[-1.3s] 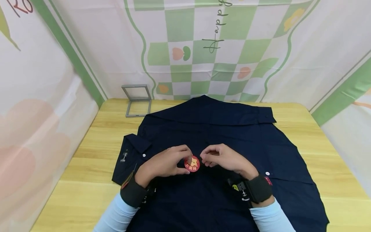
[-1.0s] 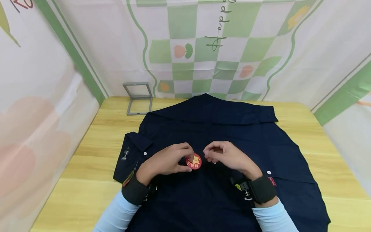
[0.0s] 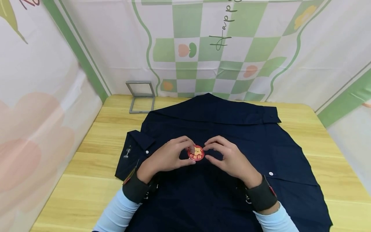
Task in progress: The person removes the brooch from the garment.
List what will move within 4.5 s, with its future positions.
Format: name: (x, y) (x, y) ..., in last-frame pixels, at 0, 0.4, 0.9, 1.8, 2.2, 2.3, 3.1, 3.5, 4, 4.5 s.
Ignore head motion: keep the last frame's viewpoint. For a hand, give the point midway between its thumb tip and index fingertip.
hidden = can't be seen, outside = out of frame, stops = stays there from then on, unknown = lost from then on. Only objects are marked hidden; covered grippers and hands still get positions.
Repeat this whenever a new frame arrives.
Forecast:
round red brooch with yellow star: (196, 153) (197, 152) (199, 152) (210, 144) (211, 141) (211, 141) (208, 136) (209, 136) (210, 137) (214, 136)
left hand: (200, 160) (201, 159) (203, 159) (206, 146) (210, 145) (210, 143) (207, 137) (207, 137) (209, 138) (208, 129)
right hand: (212, 155) (212, 155) (211, 154) (223, 146) (224, 145) (224, 144) (226, 136) (224, 131) (224, 132) (228, 131)

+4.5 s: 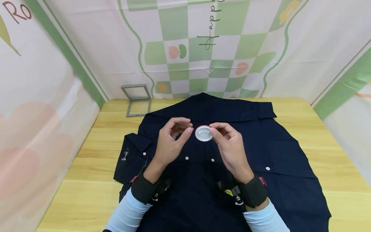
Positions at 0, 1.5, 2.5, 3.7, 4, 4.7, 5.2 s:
left hand: (197, 127) (203, 129) stops
right hand: (217, 128) (210, 130) stops

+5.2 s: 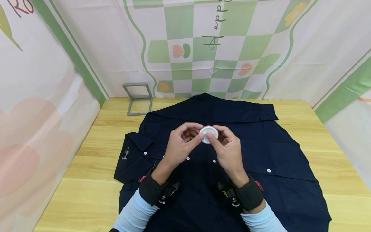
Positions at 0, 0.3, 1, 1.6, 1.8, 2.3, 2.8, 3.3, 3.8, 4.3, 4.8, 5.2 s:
round red brooch with yellow star: (209, 135) (209, 135) (207, 143) (204, 142) (202, 140) stops
left hand: (208, 132) (209, 133) (209, 141) (205, 142) (204, 140) (203, 140) (203, 140) (206, 142) (205, 142) (201, 142) stops
right hand: (215, 132) (214, 132) (213, 142) (217, 141) (218, 141) (220, 139) (219, 139) (219, 138) (217, 140) (217, 140) (215, 142) (214, 143)

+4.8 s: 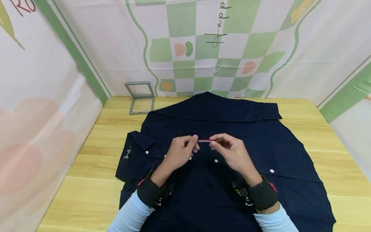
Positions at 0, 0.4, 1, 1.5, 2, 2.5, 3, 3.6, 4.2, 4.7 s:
round red brooch with yellow star: (203, 140) (203, 140) (200, 136) (198, 133) (198, 134) (191, 130) (186, 127) (162, 132) (146, 121) (139, 113)
left hand: (204, 143) (204, 143) (201, 139) (198, 136) (199, 134) (191, 129) (185, 128) (163, 132) (148, 123) (143, 115)
right hand: (218, 142) (216, 143) (218, 138) (210, 134) (209, 135) (206, 136) (201, 140) (181, 143) (165, 143) (165, 146)

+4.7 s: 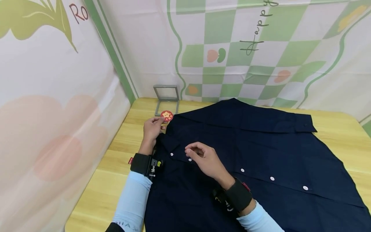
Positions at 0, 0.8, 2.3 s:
round red brooch with yellow star: (166, 116) (166, 110) (167, 108)
left hand: (170, 118) (168, 111) (170, 109)

